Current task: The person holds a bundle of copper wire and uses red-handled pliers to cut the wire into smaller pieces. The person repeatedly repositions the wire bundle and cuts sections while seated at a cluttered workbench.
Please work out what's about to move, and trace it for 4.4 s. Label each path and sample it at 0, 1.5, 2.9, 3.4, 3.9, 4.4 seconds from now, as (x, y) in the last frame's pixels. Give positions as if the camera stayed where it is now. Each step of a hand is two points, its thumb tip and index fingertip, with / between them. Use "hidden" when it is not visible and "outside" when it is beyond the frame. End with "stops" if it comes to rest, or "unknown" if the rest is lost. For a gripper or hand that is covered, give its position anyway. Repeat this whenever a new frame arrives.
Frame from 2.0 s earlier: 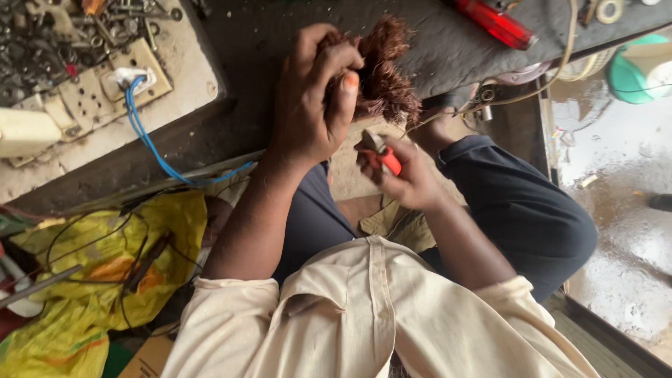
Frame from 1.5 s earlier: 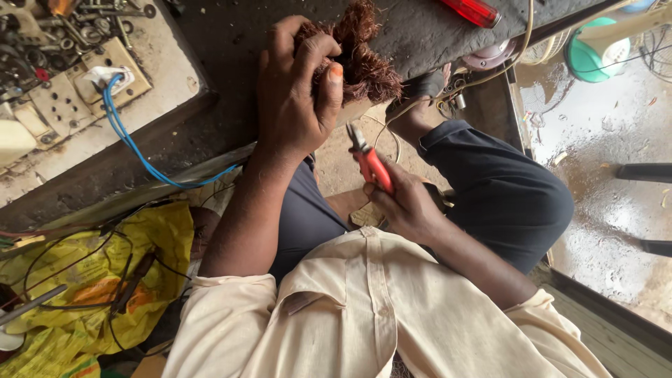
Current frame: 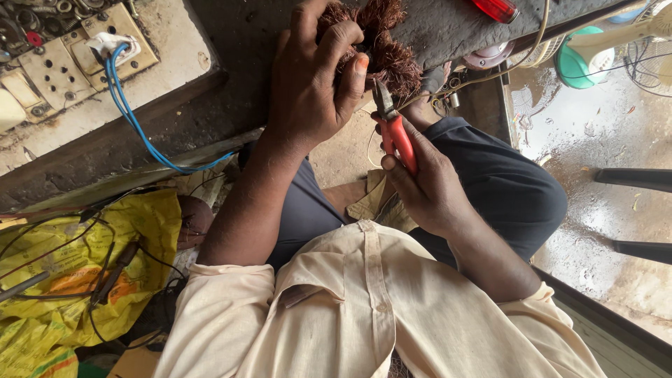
copper wire bundle: (375, 44) (393, 66) (378, 46) (380, 45) (385, 49) (393, 59)
red-handled pliers: (393, 126) (378, 134) (382, 116) (385, 112) (385, 109) (390, 122)
left hand: (365, 57)/(357, 34) (370, 62)/(367, 45) (362, 40)/(358, 17) (363, 40)/(357, 25) (359, 47)/(356, 30) (363, 54)/(364, 42)
right hand: (385, 160)/(387, 114) (355, 137)/(353, 120) (367, 135)/(367, 107) (368, 131)/(367, 104) (366, 117)/(369, 101) (372, 127)/(366, 112)

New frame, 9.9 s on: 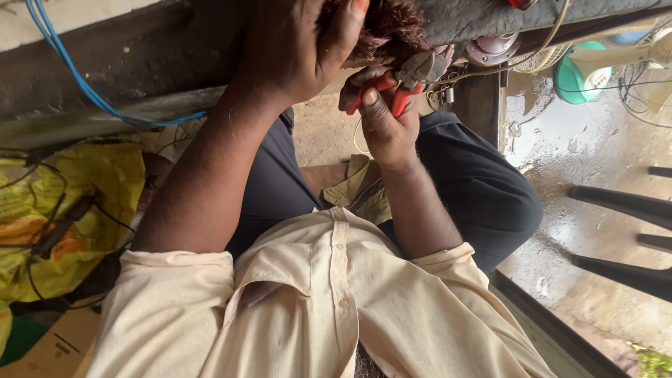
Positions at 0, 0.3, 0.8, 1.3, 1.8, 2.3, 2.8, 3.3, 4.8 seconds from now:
copper wire bundle: (380, 19) (385, 12) (392, 6) (386, 7) (382, 1) outside (381, 1) outside (375, 1)
red-handled pliers: (399, 84) (382, 109) (392, 141) (382, 136) (355, 158) (352, 135) (357, 132) (360, 133) (385, 159)
left hand: (353, 6)/outside outside (378, 16)/outside (361, 50)/outside (366, 48)/outside (374, 63)/outside (392, 63)/outside (368, 35)/outside (380, 49)/outside
right hand: (368, 93)/(359, 79) (355, 114)/(354, 93) (356, 138)/(369, 106) (347, 137)/(354, 108) (337, 136)/(349, 110) (339, 123)/(357, 92) (343, 116)/(364, 87) (348, 127)/(369, 86) (366, 180)/(367, 148)

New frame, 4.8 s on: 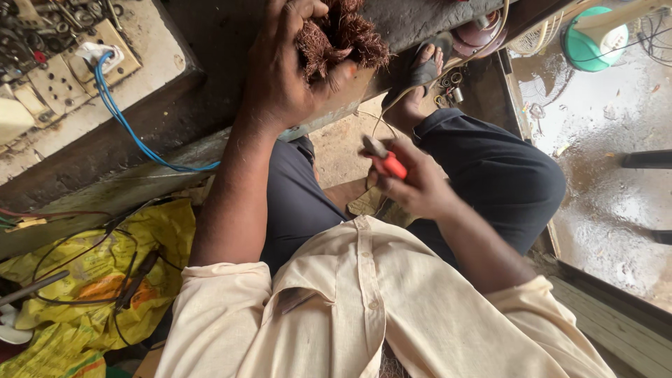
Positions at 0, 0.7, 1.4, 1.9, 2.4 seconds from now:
copper wire bundle: (338, 36) (342, 45) stops
red-handled pliers: (386, 161) (368, 147) (369, 118) (369, 111) (362, 111)
left hand: (352, 70)/(311, 2) (323, 58)/(308, 8) (325, 62)/(317, 19) (321, 58)/(315, 20) (322, 55)/(316, 18)
right hand: (373, 182)/(369, 155) (373, 177)/(364, 141) (379, 145)/(368, 117) (371, 138)/(362, 109) (358, 138)/(351, 109)

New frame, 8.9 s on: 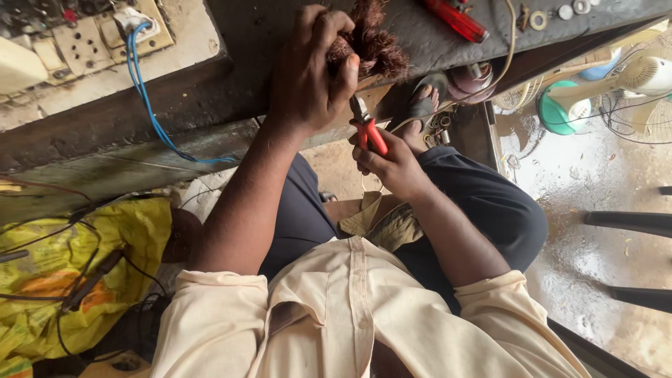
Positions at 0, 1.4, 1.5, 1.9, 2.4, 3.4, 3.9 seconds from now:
copper wire bundle: (366, 44) (353, 41) (353, 39) (354, 46) stops
red-handled pliers: (368, 129) (371, 109) (371, 105) (372, 108) (368, 109) (379, 103) (373, 103)
left hand: (358, 56)/(345, 27) (339, 59)/(327, 21) (340, 60)/(326, 22) (348, 82)/(309, 12) outside/(463, 334) (493, 351)/(521, 308) (373, 83)/outside
right hand: (356, 153)/(351, 136) (371, 142)/(364, 126) (373, 139)/(368, 124) (373, 137)/(372, 121) (369, 136)/(368, 126) (377, 134)/(366, 107) (374, 133)/(372, 119)

